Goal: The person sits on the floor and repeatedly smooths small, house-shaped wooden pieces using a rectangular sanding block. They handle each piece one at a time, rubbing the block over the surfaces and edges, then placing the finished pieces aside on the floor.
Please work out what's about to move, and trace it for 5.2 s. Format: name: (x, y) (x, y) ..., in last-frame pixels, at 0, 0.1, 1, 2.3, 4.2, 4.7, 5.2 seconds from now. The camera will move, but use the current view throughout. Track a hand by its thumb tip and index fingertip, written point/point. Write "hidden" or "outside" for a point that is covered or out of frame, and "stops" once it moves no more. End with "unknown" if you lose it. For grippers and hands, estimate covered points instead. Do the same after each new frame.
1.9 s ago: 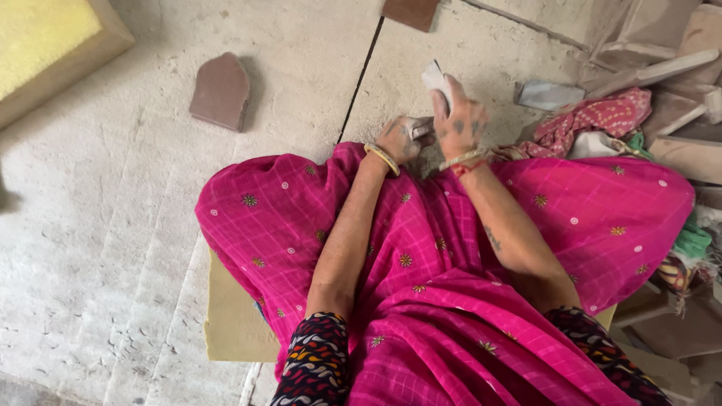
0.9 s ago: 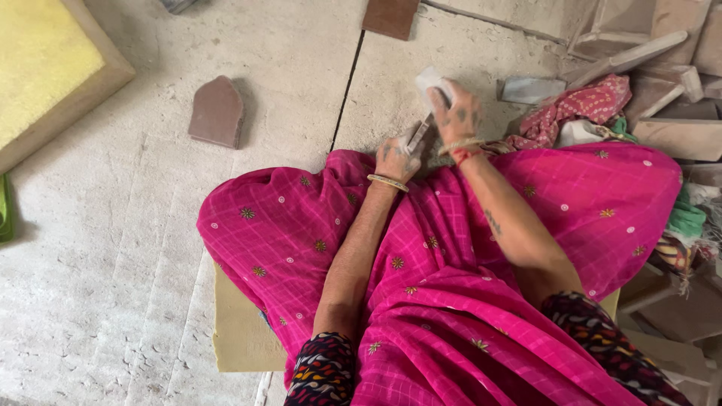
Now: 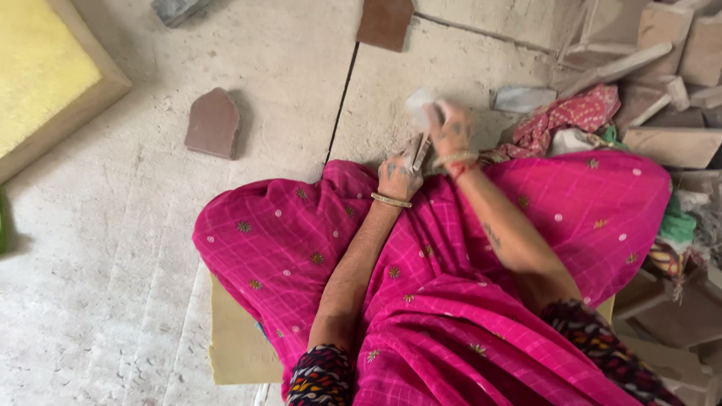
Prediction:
grey rectangular sanding block: (424, 107) (416, 112) (405, 120) (417, 107) (412, 113) (406, 112) (409, 125)
brown house-shaped wooden piece: (421, 150) (418, 152) (406, 154) (414, 145) (417, 148) (408, 149) (410, 157)
left hand: (416, 166)/(423, 138) (422, 162)/(417, 135) (415, 156)/(410, 137) (409, 161)/(411, 143) (433, 155)/(420, 133) (407, 168)/(406, 139) (415, 170)/(415, 143)
right hand: (422, 102)/(430, 102) (420, 107)/(427, 105) (405, 124)/(418, 118) (414, 110)/(420, 110) (416, 103)/(420, 102) (413, 100)/(416, 105) (414, 113)/(414, 119)

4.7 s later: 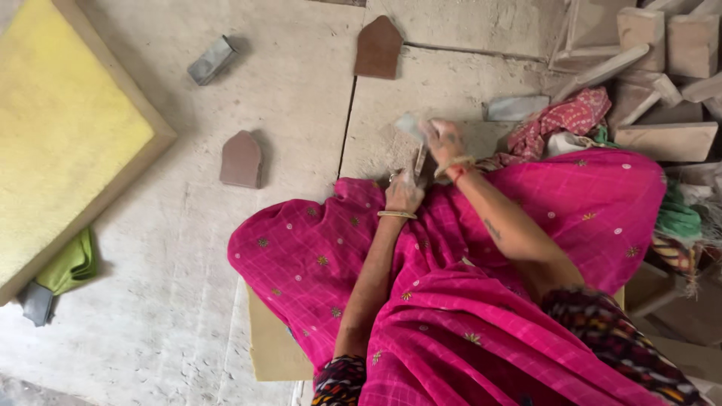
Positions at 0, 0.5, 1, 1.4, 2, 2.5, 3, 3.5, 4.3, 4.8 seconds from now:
grey rectangular sanding block: (412, 127) (416, 139) (417, 138) (436, 124) (427, 138) (422, 145) (420, 148) (425, 147) (432, 131) (416, 151)
brown house-shaped wooden piece: (420, 160) (421, 168) (422, 172) (423, 169) (424, 171) (422, 175) (433, 175) (428, 173) (434, 165) (428, 175)
left hand: (421, 178)/(417, 151) (427, 180)/(425, 154) (426, 194)/(421, 151) (425, 194)/(426, 147) (425, 193)/(431, 148) (428, 191)/(437, 157) (437, 187)/(449, 165) (430, 187)/(443, 163) (443, 170)/(438, 149) (444, 171)/(441, 156)
right hand: (416, 117)/(421, 120) (419, 127)/(421, 133) (422, 138)/(428, 130) (435, 118)/(438, 119) (428, 135)/(435, 129) (424, 142)/(429, 138) (430, 147)/(433, 142) (431, 145)/(435, 141) (433, 133)/(438, 136) (427, 141)/(432, 140)

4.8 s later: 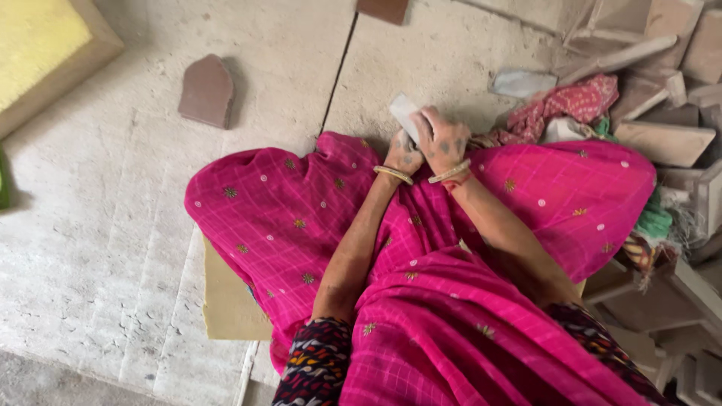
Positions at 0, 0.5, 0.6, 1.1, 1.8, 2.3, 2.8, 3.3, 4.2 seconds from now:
grey rectangular sanding block: (406, 115) (405, 105) (421, 91) (404, 99) (410, 100) (400, 110) (379, 123) (397, 116) (422, 111)
brown house-shaped wooden piece: (413, 143) (414, 136) (416, 132) (409, 137) (409, 139) (402, 141) (390, 152) (395, 150) (391, 137)
left hand: (430, 141)/(430, 124) (423, 144)/(427, 118) (416, 153)/(423, 112) (423, 146)/(421, 131) (415, 154)/(420, 112) (405, 150)/(405, 129) (392, 153)/(391, 142) (401, 156)/(399, 146) (395, 144)/(400, 127)
right hand: (420, 106)/(425, 106) (418, 94)/(424, 99) (422, 84)/(427, 91) (413, 98)/(416, 99) (418, 100)/(421, 99) (406, 108)/(408, 112) (392, 112)/(397, 111) (406, 120)/(414, 117) (425, 116)/(425, 119)

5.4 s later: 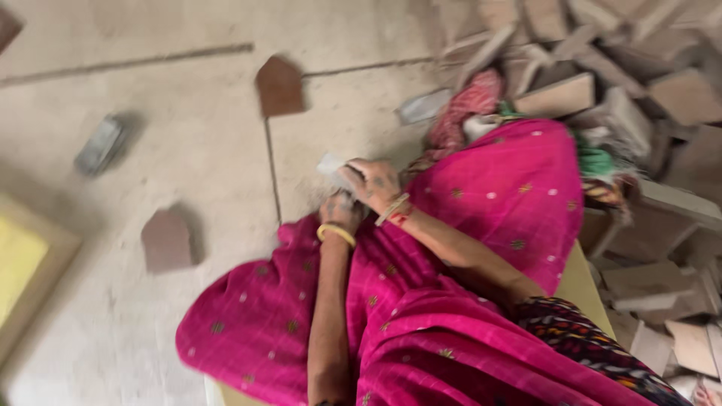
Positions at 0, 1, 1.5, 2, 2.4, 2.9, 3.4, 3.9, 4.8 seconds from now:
grey rectangular sanding block: (336, 170) (328, 171) (323, 169) (363, 152) (339, 156) (355, 152) (349, 163) (370, 159) (343, 145)
brown house-shaped wooden piece: (352, 198) (336, 196) (332, 193) (355, 179) (356, 187) (355, 181) (356, 181) (365, 168) (371, 179)
left hand: (358, 199)/(353, 198) (347, 196)/(346, 190) (341, 192)/(342, 183) (356, 188)/(361, 162) (360, 196)/(355, 180) (363, 185)/(362, 171) (364, 189)/(359, 182) (374, 175)/(364, 168) (378, 183)/(367, 178)
right hand: (341, 170)/(347, 167) (334, 168)/(339, 161) (332, 169)/(338, 162) (367, 156)/(370, 157) (348, 163)/(352, 154) (358, 152)/(360, 147) (354, 162)/(356, 153) (370, 163)/(370, 155) (350, 150)/(353, 143)

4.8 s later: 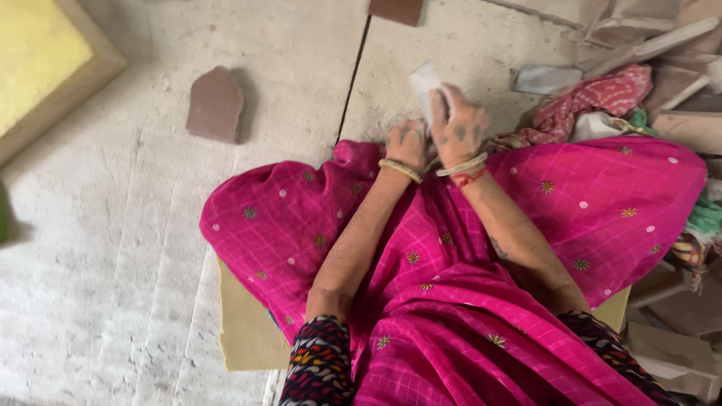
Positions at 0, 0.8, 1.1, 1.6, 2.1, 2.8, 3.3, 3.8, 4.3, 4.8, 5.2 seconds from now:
grey rectangular sanding block: (428, 88) (451, 89) (423, 103) (433, 89) (401, 122) (408, 110) (429, 114) (418, 116) (419, 112) (407, 110) (407, 104)
brown house-shaped wooden piece: (429, 138) (423, 129) (418, 144) (423, 132) (418, 133) (408, 151) (411, 144) (414, 150) (416, 147) (397, 145) (395, 140)
left hand: (435, 145)/(425, 135) (424, 140)/(433, 116) (421, 144)/(424, 127) (421, 146)/(428, 127) (414, 170)/(418, 137) (413, 172)/(417, 130) (411, 164)/(421, 132) (411, 162)/(424, 131) (419, 157)/(419, 141) (400, 153)/(407, 140) (395, 150)/(400, 121)
right hand: (433, 96)/(438, 90) (453, 92)/(460, 85) (437, 98)/(438, 98) (439, 91)/(443, 95) (412, 120)/(414, 118) (421, 106)/(426, 99) (439, 116)/(441, 113) (430, 114)/(434, 106) (423, 120)/(429, 116) (408, 121)/(413, 114) (410, 107)/(420, 100)

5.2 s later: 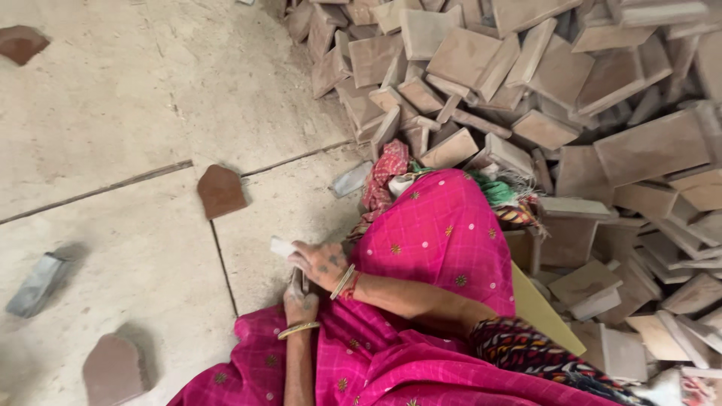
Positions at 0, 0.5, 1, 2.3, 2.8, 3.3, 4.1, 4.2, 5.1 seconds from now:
grey rectangular sanding block: (287, 250) (285, 246) (288, 234) (320, 225) (265, 283) (239, 284) (225, 276) (221, 263) (245, 280)
brown house-shaped wooden piece: (303, 279) (303, 275) (305, 266) (279, 257) (286, 263) (276, 258) (256, 279) (250, 282) (262, 264)
left hand: (309, 286)/(298, 261) (310, 282)/(298, 265) (308, 279)/(298, 255) (255, 267)/(256, 239) (232, 285)/(265, 251) (243, 281)/(256, 249) (224, 296)/(232, 259) (223, 299)/(232, 259) (237, 277)/(248, 251)
right hand: (290, 251)/(294, 241) (287, 241)/(290, 232) (285, 240)/(288, 233) (318, 223)/(323, 219) (290, 301)/(272, 267) (262, 315)/(248, 270) (255, 317)/(242, 260) (252, 314)/(243, 261) (273, 301)/(249, 270)

